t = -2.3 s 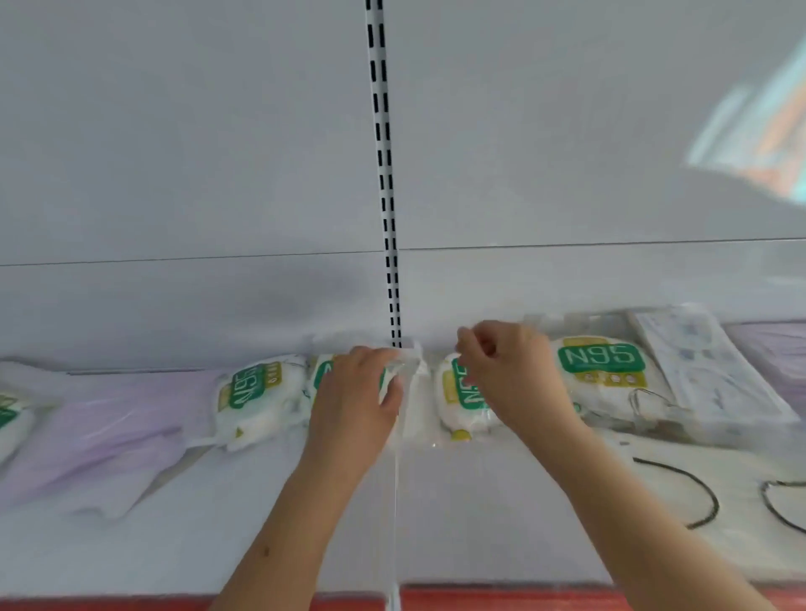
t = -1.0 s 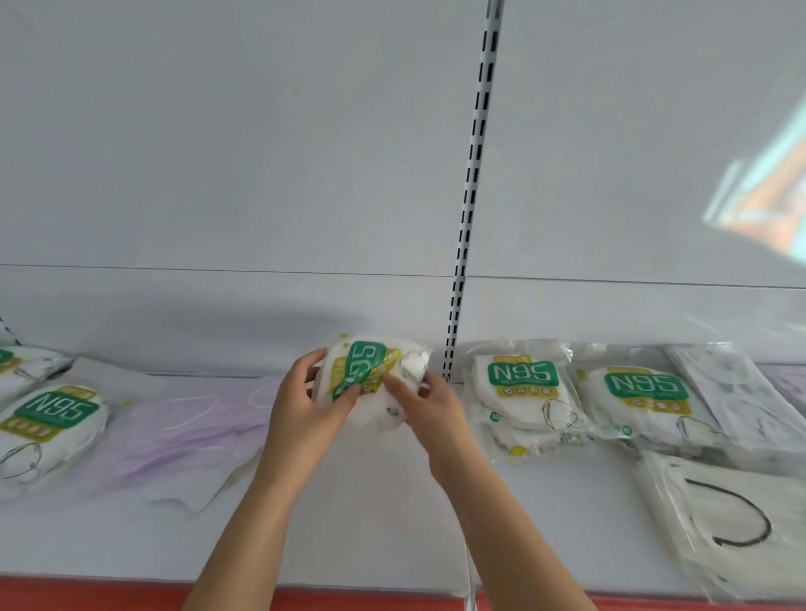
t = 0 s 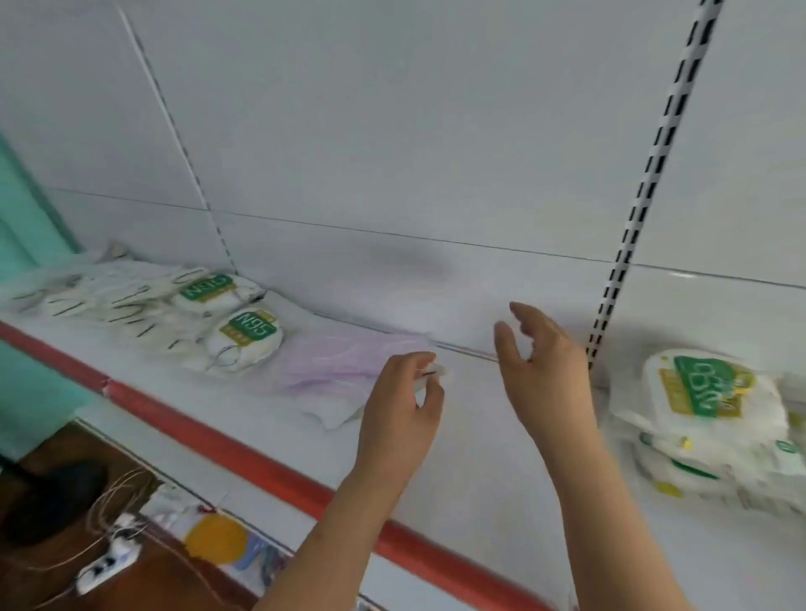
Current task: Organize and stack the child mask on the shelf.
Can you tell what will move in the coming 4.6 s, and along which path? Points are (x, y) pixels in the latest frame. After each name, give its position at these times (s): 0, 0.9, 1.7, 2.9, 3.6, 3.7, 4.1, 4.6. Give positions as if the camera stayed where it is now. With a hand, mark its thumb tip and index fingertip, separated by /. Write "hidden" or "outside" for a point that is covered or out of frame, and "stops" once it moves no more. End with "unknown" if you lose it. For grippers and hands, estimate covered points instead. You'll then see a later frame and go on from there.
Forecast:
bunch of purple masks: (340, 362) (321, 348) (431, 403) (385, 399) (402, 307) (391, 344) (412, 372) (510, 428)
left hand: (422, 379)/(423, 356) (307, 353)/(324, 342) (329, 321)/(341, 315) (359, 371)/(375, 362) (394, 353)/(400, 317) (405, 358)/(408, 305) (420, 403)/(422, 365) (451, 434)/(471, 457)
right hand: (493, 330)/(507, 311) (306, 329)/(324, 352) (423, 407)/(421, 402) (394, 387)/(413, 376) (383, 341)/(437, 307) (381, 349)/(467, 292) (400, 355)/(437, 326) (603, 443)/(619, 409)

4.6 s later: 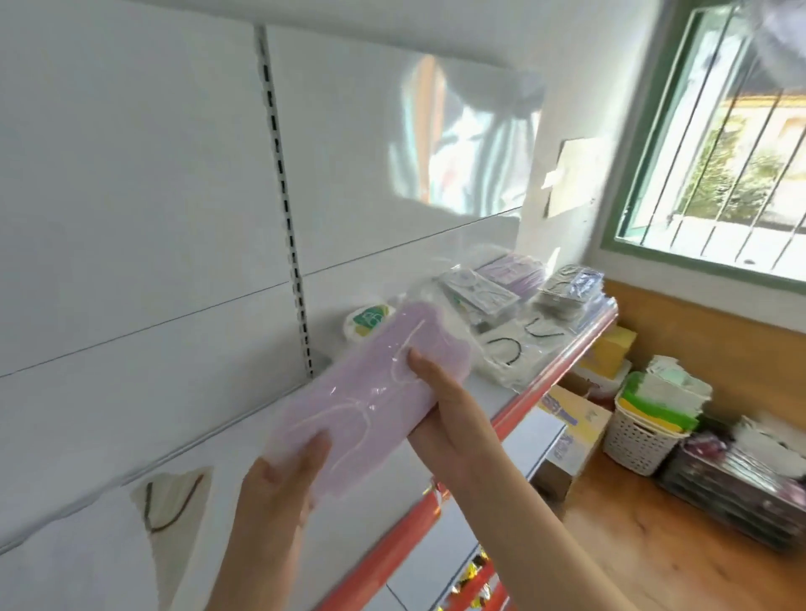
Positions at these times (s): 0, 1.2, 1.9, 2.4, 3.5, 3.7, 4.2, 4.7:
bunch of purple masks: (371, 397) (509, 261) hidden hidden (506, 261) (506, 261) hidden hidden
single purple mask: (76, 561) (76, 561) (76, 561) (102, 563) (299, 410) (379, 353) (515, 249) hidden
left hand: (354, 432)/(355, 449) (511, 292)/(504, 282) (391, 369)/(379, 351) (104, 603)/(52, 600) (275, 447)/(274, 448) (355, 388)/(349, 393) (398, 309)/(409, 301) (254, 461)/(185, 479)
right hand: (406, 362)/(390, 346) (520, 253)/(530, 244) (351, 264)/(339, 264) (151, 517)/(145, 504) (311, 387)/(309, 381) (408, 326)/(406, 328) (535, 243)/(537, 248) (422, 239)/(423, 215)

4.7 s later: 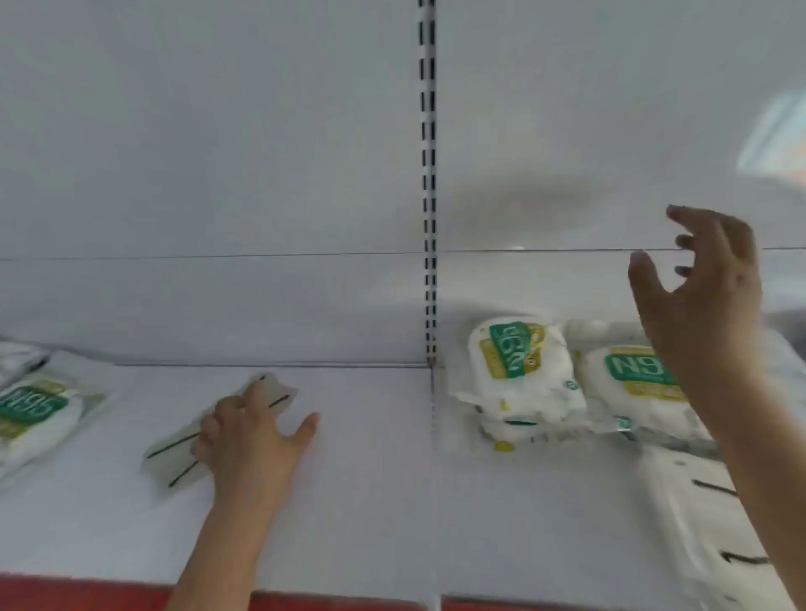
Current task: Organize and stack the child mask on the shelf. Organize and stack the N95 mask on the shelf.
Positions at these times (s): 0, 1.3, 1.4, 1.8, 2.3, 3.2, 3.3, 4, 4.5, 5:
beige mask with black loops: (214, 435) outside outside outside outside hidden hidden hidden hidden outside
N95 mask pack: outside outside outside outside outside outside outside (12, 425) (143, 375) (571, 302)
left hand: (311, 416)/(262, 394) outside outside outside outside (290, 439)/(281, 389) (190, 456)/(183, 407) outside (104, 394)/(133, 371) (415, 339)/(433, 329)
right hand: (639, 254)/(669, 211) outside outside outside outside (254, 284)/(280, 250) (168, 307)/(196, 276) (18, 410)/(30, 431) (162, 355)/(182, 359) (601, 303)/(614, 295)

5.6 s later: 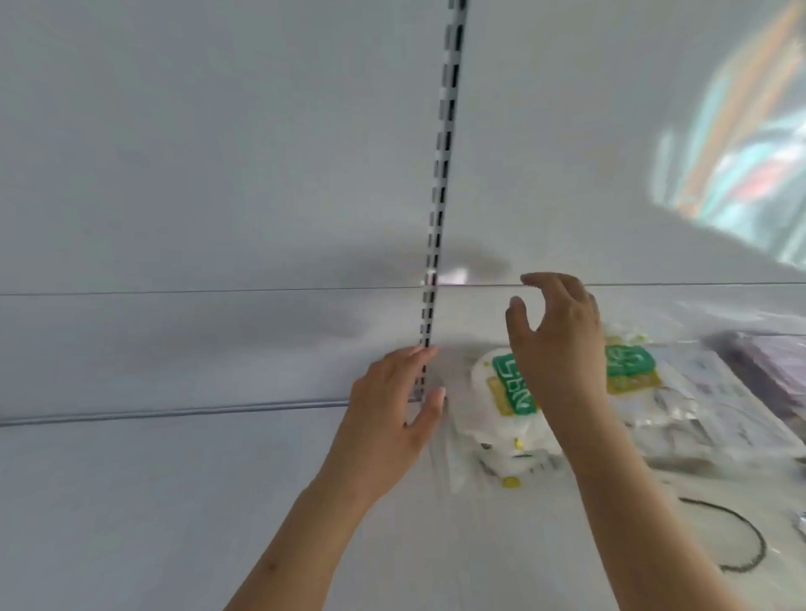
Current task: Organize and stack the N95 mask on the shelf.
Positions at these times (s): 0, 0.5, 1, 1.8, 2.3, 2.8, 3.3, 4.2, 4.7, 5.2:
left hand: (441, 388)/(438, 347) outside outside outside outside outside outside outside outside outside
right hand: (516, 299)/(523, 278) outside outside outside outside outside outside outside outside outside

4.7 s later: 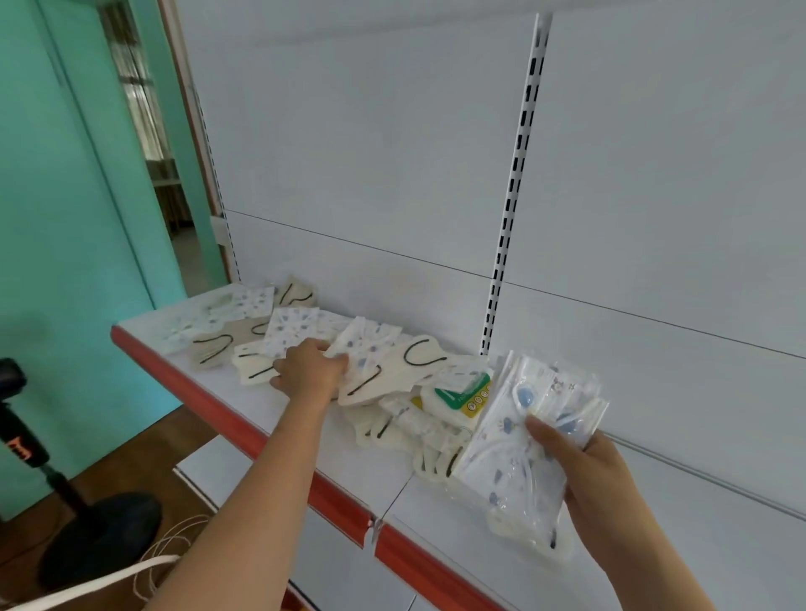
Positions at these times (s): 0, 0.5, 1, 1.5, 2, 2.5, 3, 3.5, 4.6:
bunch of patterned child masks: (529, 441) (539, 419) (647, 473) (638, 515) (642, 512) (622, 493) (580, 464) (622, 461) hidden
left hand: (345, 357)/(327, 353) (468, 383)/(461, 371) (463, 375)/(452, 357) (547, 530)/(633, 530) (414, 420)/(393, 409) (422, 387)/(414, 373) (451, 346)/(429, 315) (589, 468)/(558, 409) unknown
right hand: (530, 421)/(519, 410) (582, 400)/(547, 396) (635, 467)/(625, 452) (637, 470)/(585, 461) (632, 499)/(617, 477) (613, 479)/(602, 458) (577, 453)/(559, 431) (610, 456)/(599, 432) unknown

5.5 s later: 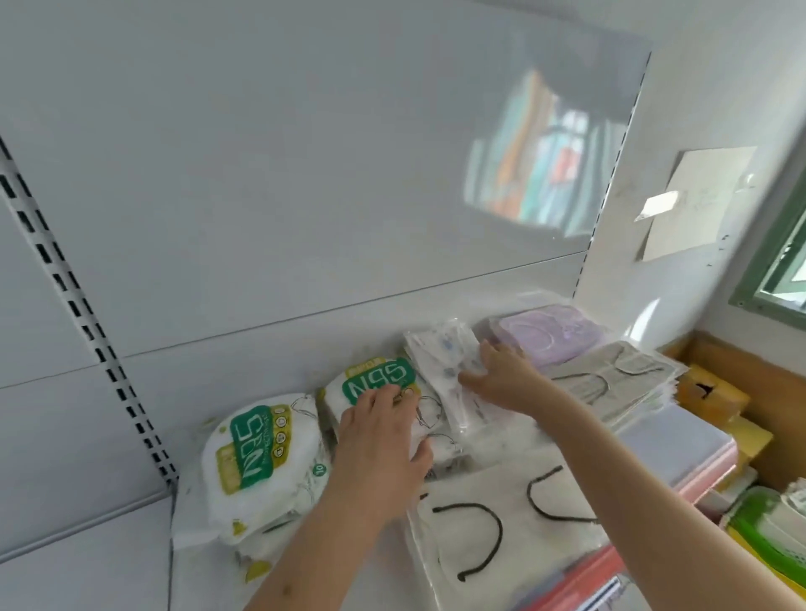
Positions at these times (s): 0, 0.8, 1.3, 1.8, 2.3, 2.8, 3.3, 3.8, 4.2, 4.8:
bunch of patterned child masks: (453, 372) hidden hidden hidden hidden hidden hidden hidden (434, 401) (434, 401)

